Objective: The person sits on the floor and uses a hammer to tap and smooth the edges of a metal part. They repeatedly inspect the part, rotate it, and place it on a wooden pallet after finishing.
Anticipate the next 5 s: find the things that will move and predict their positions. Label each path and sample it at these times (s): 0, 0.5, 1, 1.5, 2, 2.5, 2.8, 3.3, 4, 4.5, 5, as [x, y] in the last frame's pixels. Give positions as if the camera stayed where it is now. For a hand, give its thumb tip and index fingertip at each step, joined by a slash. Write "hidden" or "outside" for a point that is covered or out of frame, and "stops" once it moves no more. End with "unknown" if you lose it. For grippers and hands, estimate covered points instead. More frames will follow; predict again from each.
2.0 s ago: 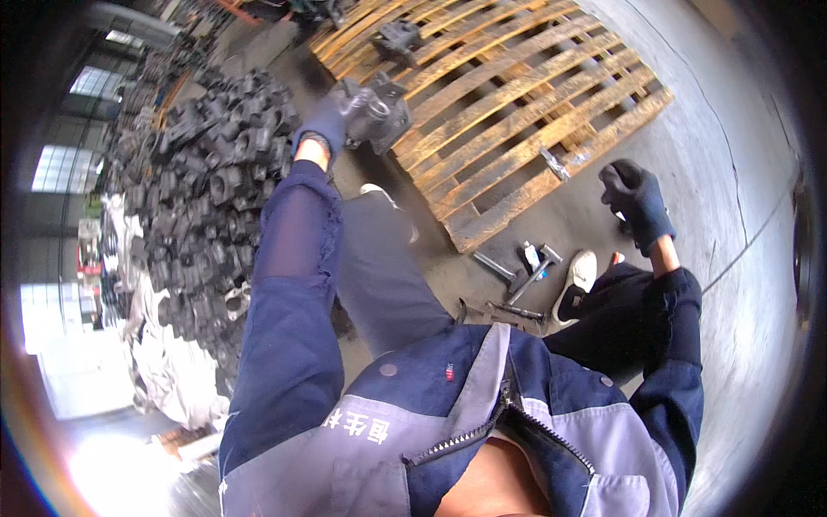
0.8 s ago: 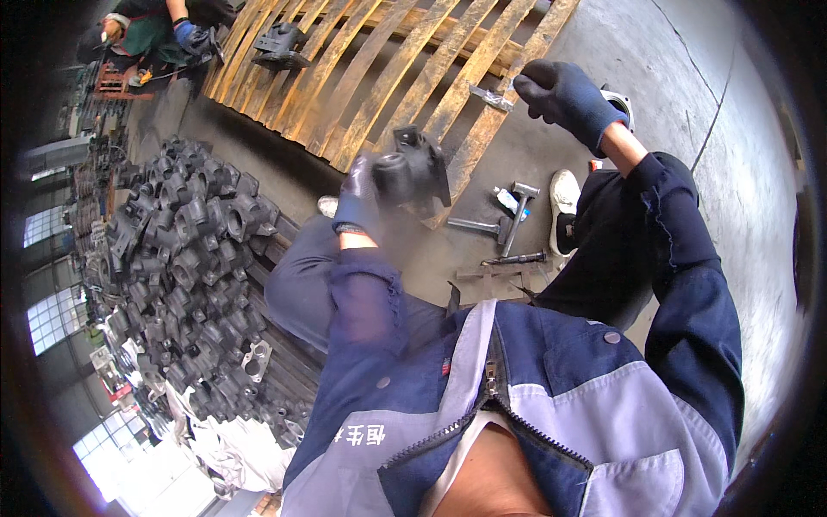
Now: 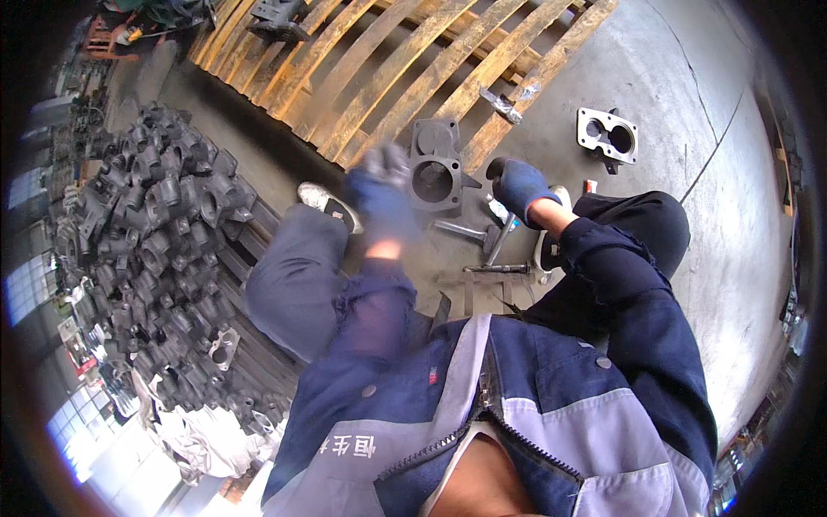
dark cast metal flanged housing: [435, 168] [432, 172] [431, 76] [400, 82] [430, 85] [422, 103] [436, 126] [450, 132] [437, 186] [453, 202] [450, 213]
left hand: [400, 149]/[395, 152] [395, 171]/[402, 174] [359, 60]/[367, 85] [365, 92]/[363, 85] [355, 80]/[370, 99] [330, 89]/[354, 112] [353, 99]/[373, 133] [380, 117]/[387, 141] [382, 150]/[384, 196] [398, 167]/[395, 204] [400, 181]/[399, 209]
right hand: [494, 181]/[492, 178] [465, 167]/[459, 181] [483, 75]/[495, 89] [462, 46]/[465, 63] [458, 47]/[472, 86] [468, 93]/[464, 108] [469, 128]/[463, 136] [479, 138]/[470, 150] [475, 184]/[463, 206] [494, 196]/[477, 228] [490, 213]/[472, 242]

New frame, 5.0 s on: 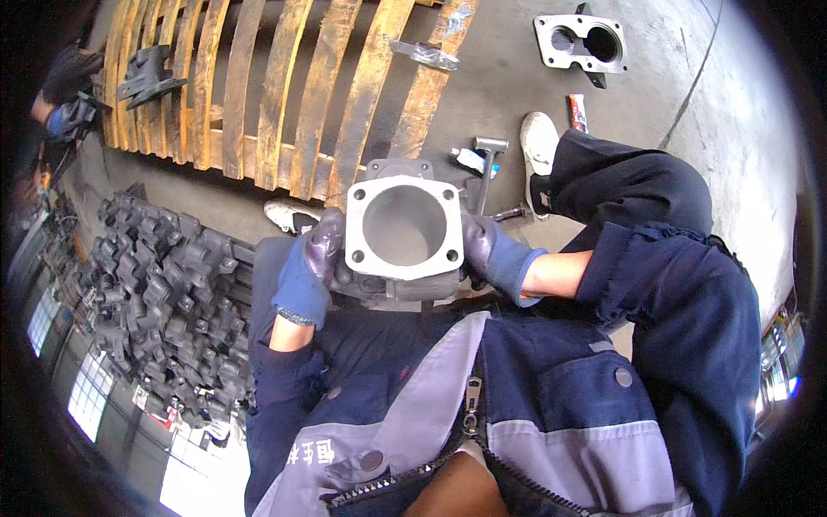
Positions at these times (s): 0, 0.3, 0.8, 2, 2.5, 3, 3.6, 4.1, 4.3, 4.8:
dark cast metal flanged housing: [402, 233] [410, 230] [415, 223] [375, 53] [315, 67] [262, 144] [253, 173] [257, 193] [264, 179] [276, 156]
left hand: [335, 219]/[350, 239] [333, 214]/[353, 239] [332, 213]/[349, 247] [182, 282]/[183, 199] [163, 237]/[215, 183] [198, 191]/[227, 161] [225, 206]/[223, 173] [216, 211]/[239, 163] [233, 197]/[257, 154] [245, 205]/[256, 142]
right hand: [451, 211]/[441, 241] [447, 228]/[445, 233] [444, 220]/[443, 223] [450, 74]/[438, 25] [377, 109]/[318, 66] [297, 259]/[243, 160] [307, 302]/[249, 206] [326, 329]/[276, 253] [329, 305]/[290, 219] [324, 259]/[309, 183]

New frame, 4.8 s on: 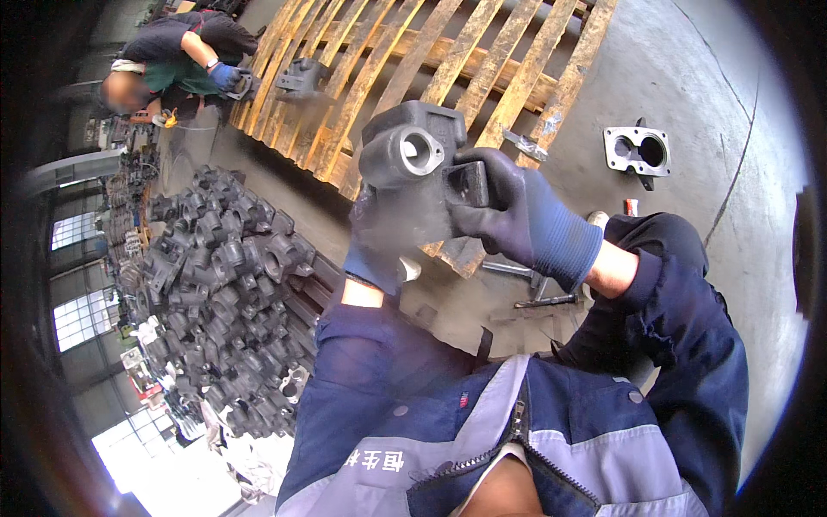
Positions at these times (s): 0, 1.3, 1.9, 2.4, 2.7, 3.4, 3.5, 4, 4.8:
dark cast metal flanged housing: [413, 174] [481, 227] [479, 221] [466, 202] [464, 191] stops
steel hammer with cylindrical head: [539, 287] [539, 287] [539, 287] [539, 287] [539, 287] [539, 287] [544, 233] [530, 192] [504, 242]
long hex-head bolt punch: [545, 301] [545, 301] [545, 301] [545, 301] [545, 301] [546, 297] [546, 296] [546, 294] [492, 265]
left hand: [412, 171]/[423, 146] [437, 182]/[442, 197] [480, 261]/[471, 261] [404, 198]/[406, 193] [437, 209]/[434, 193] [512, 271]/[521, 278] [522, 279]/[525, 286] [571, 306]/[574, 302] [531, 280]/[535, 268]
right hand: [459, 212]/[461, 171] [515, 195]/[522, 209] [487, 177]/[491, 157] [490, 207]/[492, 211] [469, 206]/[472, 208] [549, 264]/[556, 266] [550, 268]/[557, 268] [575, 224]/[571, 234] [568, 212]/[561, 227]

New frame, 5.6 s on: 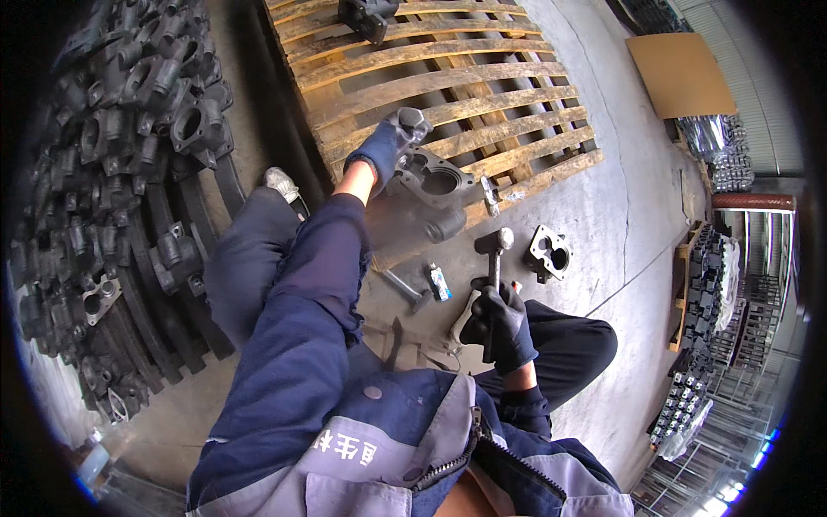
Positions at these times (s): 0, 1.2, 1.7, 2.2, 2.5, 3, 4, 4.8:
steel hammer with cylindrical head: [494, 269] [485, 251] [484, 244] [469, 234] [525, 175] [473, 141] [585, 116] [505, 165]
long hex-head bolt punch: [408, 127] [432, 137] [434, 138] [423, 134] [431, 128] [419, 117] [423, 120] [434, 127]
left hand: [425, 128]/[426, 127] [430, 149]/[444, 138] [436, 149]/[446, 135] [433, 141]/[438, 135] [436, 143]/[446, 140] [428, 123]/[439, 128] [423, 126]/[433, 126] [434, 128]/[446, 126]
right hand: [491, 288]/[478, 286] [484, 277]/[471, 275] [486, 269]/[472, 275] [480, 261]/[464, 264] [511, 209]/[506, 195] [475, 165]/[456, 179] [501, 154]/[496, 146] [495, 187]/[471, 199]

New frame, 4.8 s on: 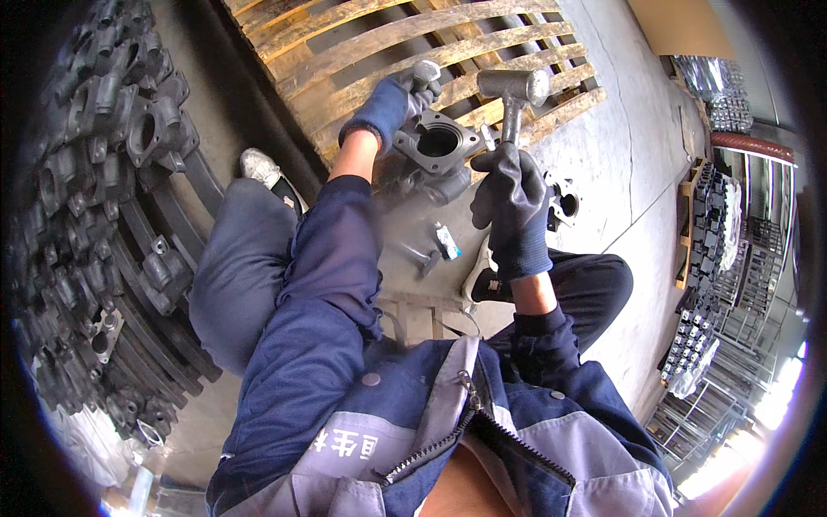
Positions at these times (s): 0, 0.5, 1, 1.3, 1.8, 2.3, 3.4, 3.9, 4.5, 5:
steel hammer with cylindrical head: [512, 116] [746, 141] [529, 93] [528, 112] [650, 98] [523, 92] [610, 68] [503, 77] [519, 107] [530, 129]
long hex-head bolt punch: [423, 80] [435, 90] [401, 67] [418, 77] [427, 91] [396, 70] [405, 77] [399, 66] [417, 79] [393, 52]
left hand: [419, 77]/[432, 73] [429, 74]/[443, 79] [393, 60]/[413, 61] [418, 82]/[429, 83] [418, 77]/[429, 81] [397, 59]/[420, 74] [404, 72]/[417, 81] [398, 70]/[412, 70] [420, 79]/[428, 76] [398, 50]/[419, 58]
right hand: [509, 150]/[479, 164] [640, 162]/[600, 134] [524, 128]/[491, 146] [523, 150]/[487, 164] [548, 143]/[538, 115] [523, 129]/[488, 146] [576, 109]/[556, 88] [492, 101]/[472, 119] [540, 94]/[522, 87] [514, 165]/[496, 174]

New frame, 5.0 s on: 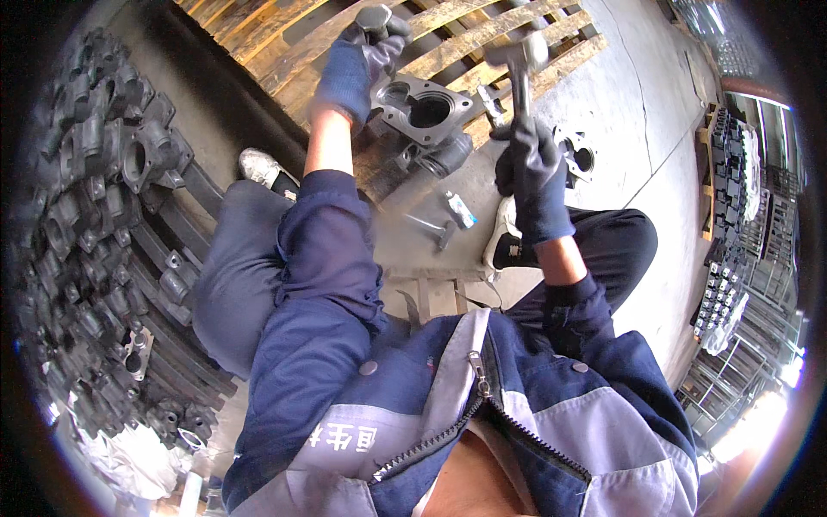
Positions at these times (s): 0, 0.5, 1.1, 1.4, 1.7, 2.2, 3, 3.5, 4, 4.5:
dark cast metal flanged housing: [424, 125] [424, 125] [417, 131] [422, 130] [431, 132] [481, 131] [458, 147] [412, 156] [418, 167] [428, 158]
steel hammer with cylindrical head: [519, 84] [492, 216] [499, 220] [555, 226] stops
long hex-head bolt punch: [373, 27] [425, 224] [465, 241] stops
left hand: [375, 25]/[399, 29] [451, 190]/[451, 183] [382, 93]/[353, 81] [377, 103]/[369, 94] [397, 107]/[397, 98] [459, 114]/[451, 112] [341, 157]/[325, 148] [387, 197]/[386, 185] [400, 206]/[400, 194] [404, 203]/[403, 187]
right hand: [514, 125]/[497, 137] [473, 215]/[469, 215] [447, 251]/[448, 255] [465, 223]/[463, 226] [613, 109]/[603, 103] [504, 139]/[494, 145] [463, 167]/[459, 163] [626, 113]/[620, 105] [619, 113]/[610, 110] [612, 99]/[600, 101]

